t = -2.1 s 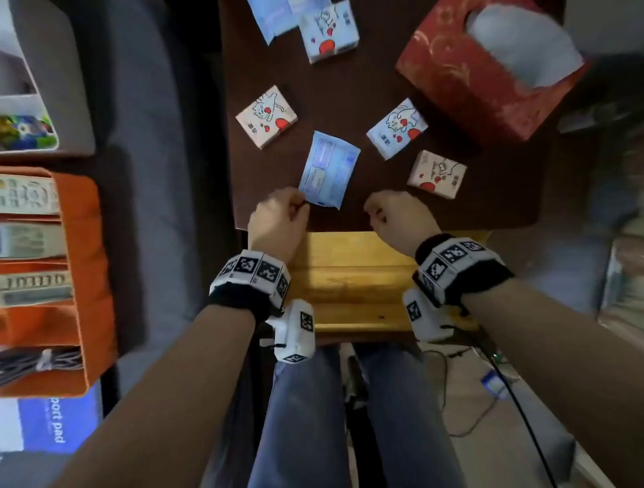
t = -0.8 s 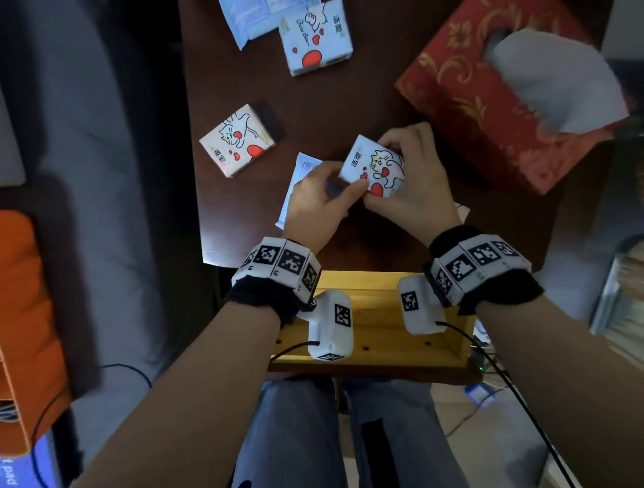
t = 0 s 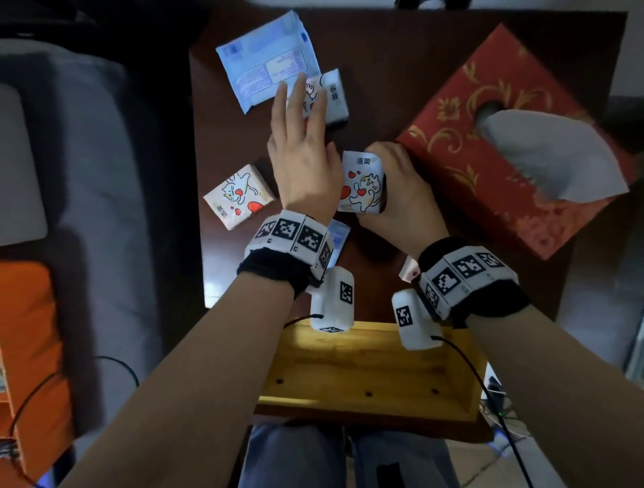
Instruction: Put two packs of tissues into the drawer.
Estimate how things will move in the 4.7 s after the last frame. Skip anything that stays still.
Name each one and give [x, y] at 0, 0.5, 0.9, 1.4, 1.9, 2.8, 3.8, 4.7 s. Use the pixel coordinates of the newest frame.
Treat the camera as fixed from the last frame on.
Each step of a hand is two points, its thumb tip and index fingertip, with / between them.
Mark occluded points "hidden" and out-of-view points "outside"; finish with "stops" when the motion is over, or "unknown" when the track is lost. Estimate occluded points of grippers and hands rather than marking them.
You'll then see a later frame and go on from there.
blue cartoon tissue pack: [360, 182] [363, 184] [381, 202] [390, 253] [390, 287] [343, 378] [340, 359] [294, 368]
blue cartoon tissue pack: [323, 98] [337, 130] [346, 162] [352, 242] [341, 278] [318, 357] [315, 345] [281, 353]
left hand: [325, 149]/[322, 95] [332, 173]/[334, 141] [347, 184]/[327, 160] [364, 246]/[354, 239] [346, 291]/[341, 278] [309, 358]/[315, 350] [258, 351]/[252, 344] [249, 349]/[251, 341]
right hand: [356, 207]/[363, 161] [359, 208]/[363, 163] [374, 226]/[384, 183] [380, 275]/[391, 221] [385, 307]/[394, 249] [346, 368]/[344, 350] [349, 352]/[352, 328] [293, 358]/[290, 333]

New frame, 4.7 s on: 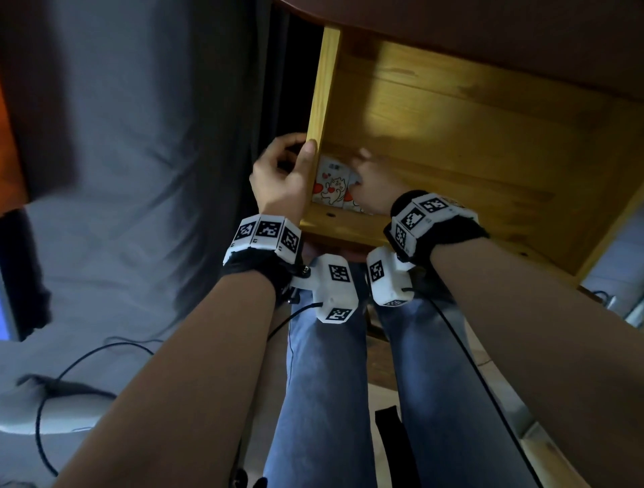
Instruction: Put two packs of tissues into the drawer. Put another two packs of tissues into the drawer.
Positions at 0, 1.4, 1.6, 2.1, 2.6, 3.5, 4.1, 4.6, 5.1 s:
blue cartoon tissue pack: [355, 197] [369, 190] stops
pink cartoon tissue pack: outside outside outside outside outside outside outside outside [551, 97]
left hand: [309, 141]/[308, 137] [399, 145]/[407, 126] [503, 100]/[513, 93] outside outside outside outside outside [637, 26]/[582, 48]
right hand: [352, 187]/[346, 161] [495, 148]/[480, 136] [632, 88]/[624, 76] outside outside outside outside outside outside/[622, 64]

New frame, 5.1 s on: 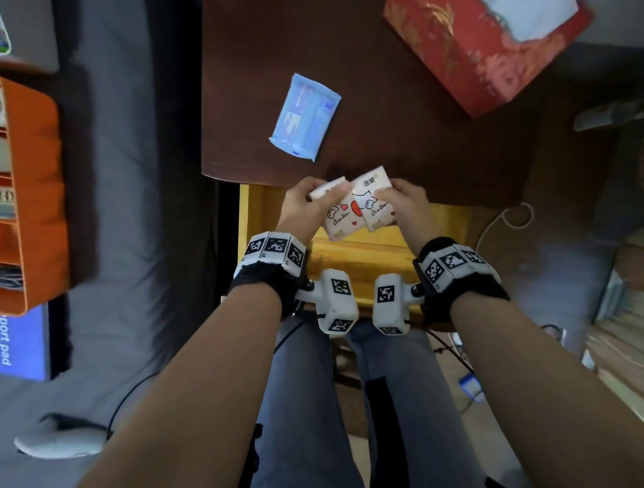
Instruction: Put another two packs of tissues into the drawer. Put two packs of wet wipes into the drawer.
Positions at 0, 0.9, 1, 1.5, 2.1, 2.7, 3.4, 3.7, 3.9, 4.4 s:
pink cartoon tissue pack: [374, 198] [344, 257] [344, 256] [343, 259] [335, 265] [331, 261] stops
pink cartoon tissue pack: [339, 209] [319, 254] [321, 254] [319, 258] stops
blue wet wipes pack: [305, 117] [305, 117] [305, 117] [305, 117] [305, 117] [305, 117] [305, 117] [309, 100] [311, 106] [308, 126]
left hand: [348, 184]/[335, 191] [319, 247]/[317, 235] [324, 247]/[322, 237] [298, 251]/[316, 239] [286, 266]/[305, 240] [286, 250]/[296, 236] [295, 153]/[279, 129] [300, 138]/[290, 108] [307, 142]/[290, 122] [298, 145]/[293, 128]
right hand: [371, 192]/[366, 192] [347, 254]/[355, 235] [347, 254]/[354, 238] [355, 259]/[353, 242] [343, 267]/[338, 245] [352, 252]/[347, 233] [327, 165]/[338, 138] [310, 140]/[326, 126] [308, 139]/[317, 132] [298, 144]/[297, 141]

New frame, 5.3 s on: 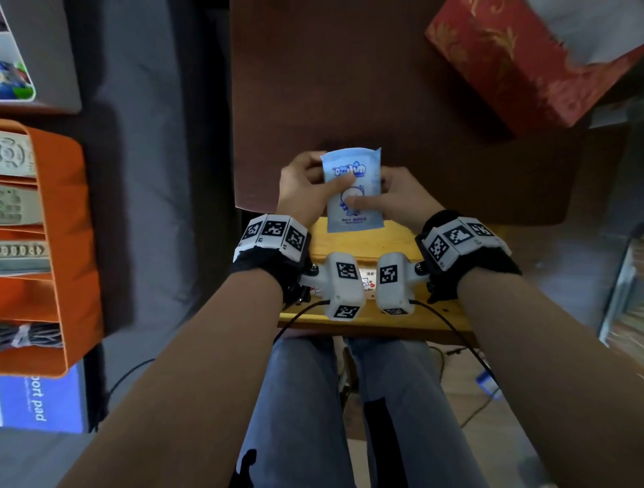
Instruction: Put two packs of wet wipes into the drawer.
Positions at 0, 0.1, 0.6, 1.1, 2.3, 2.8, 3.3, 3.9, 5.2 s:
blue wet wipes pack: [353, 189] [356, 177] [377, 60] [367, 25] [383, 109] [390, 143] [387, 160] [366, 216] [361, 234]
blue wet wipes pack: hidden hidden outside outside [321, 70] [336, 111] [351, 149] [341, 220] [322, 241]
left hand: [352, 175]/[334, 161] [353, 167]/[344, 161] [318, 61]/[306, 39] outside [323, 127]/[301, 77] [339, 126]/[329, 126] [359, 158]/[357, 157] [360, 216]/[357, 217] [310, 252]/[307, 238]
right hand: [346, 204]/[348, 188] [350, 188]/[352, 174] [369, 61]/[369, 54] [360, 19]/[365, 15] [375, 112]/[375, 103] [388, 149]/[385, 137] [384, 167]/[377, 151] [363, 227]/[364, 216] [370, 252]/[370, 245]

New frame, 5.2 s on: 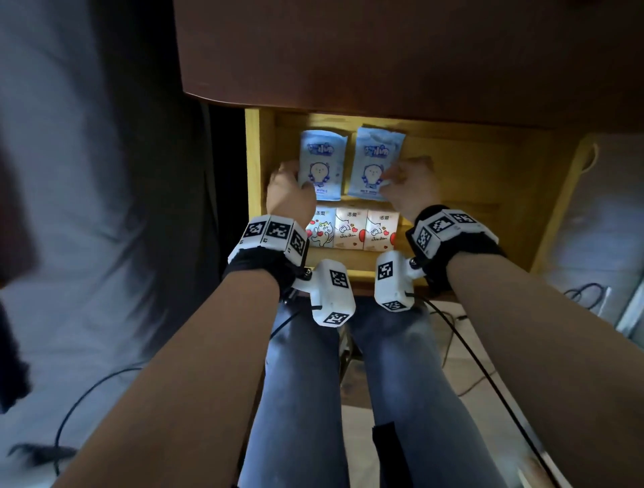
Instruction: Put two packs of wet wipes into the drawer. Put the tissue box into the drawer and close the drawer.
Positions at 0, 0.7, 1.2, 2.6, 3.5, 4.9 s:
blue wet wipes pack: [375, 163] [372, 158] [372, 158] [344, 171] stops
blue wet wipes pack: [322, 165] [320, 165] [299, 168] stops
left hand: [306, 184]/[301, 166] [254, 164]/[252, 161] [254, 161]/[259, 163] [251, 152]/[256, 157] [322, 173]/[310, 159] outside
right hand: [386, 188]/[386, 179] [331, 173]/[342, 179] [307, 176]/[321, 188] [343, 183]/[371, 164] [403, 189]/[403, 178] outside

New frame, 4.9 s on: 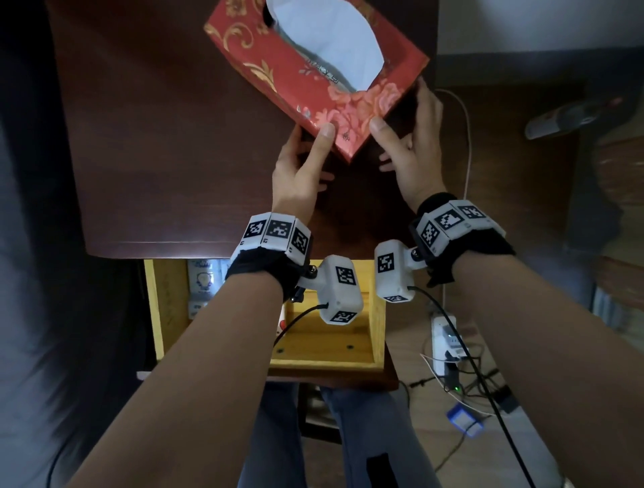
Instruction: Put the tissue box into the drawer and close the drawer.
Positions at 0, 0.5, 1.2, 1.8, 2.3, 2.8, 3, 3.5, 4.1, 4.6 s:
red floral tissue box: [316, 55] [310, 99] [295, 239] [318, 312] [322, 364] [324, 318] [327, 308] [330, 286] [339, 289] [339, 295]
left hand: [326, 125]/[306, 123] [299, 174]/[300, 175] [265, 302]/[271, 303] [296, 373]/[278, 328] [321, 406]/[293, 365] [329, 345]/[304, 330] [334, 335]/[311, 320] [334, 318]/[303, 299] [340, 322]/[313, 298] [330, 331]/[317, 319]
right hand: [369, 116]/[413, 81] [338, 185]/[386, 164] [329, 302]/[347, 288] [324, 377]/[326, 357] [337, 418]/[340, 399] [367, 347]/[361, 345] [385, 335]/[388, 326] [383, 320]/[384, 311] [382, 317]/[384, 310] [381, 324]/[383, 318]

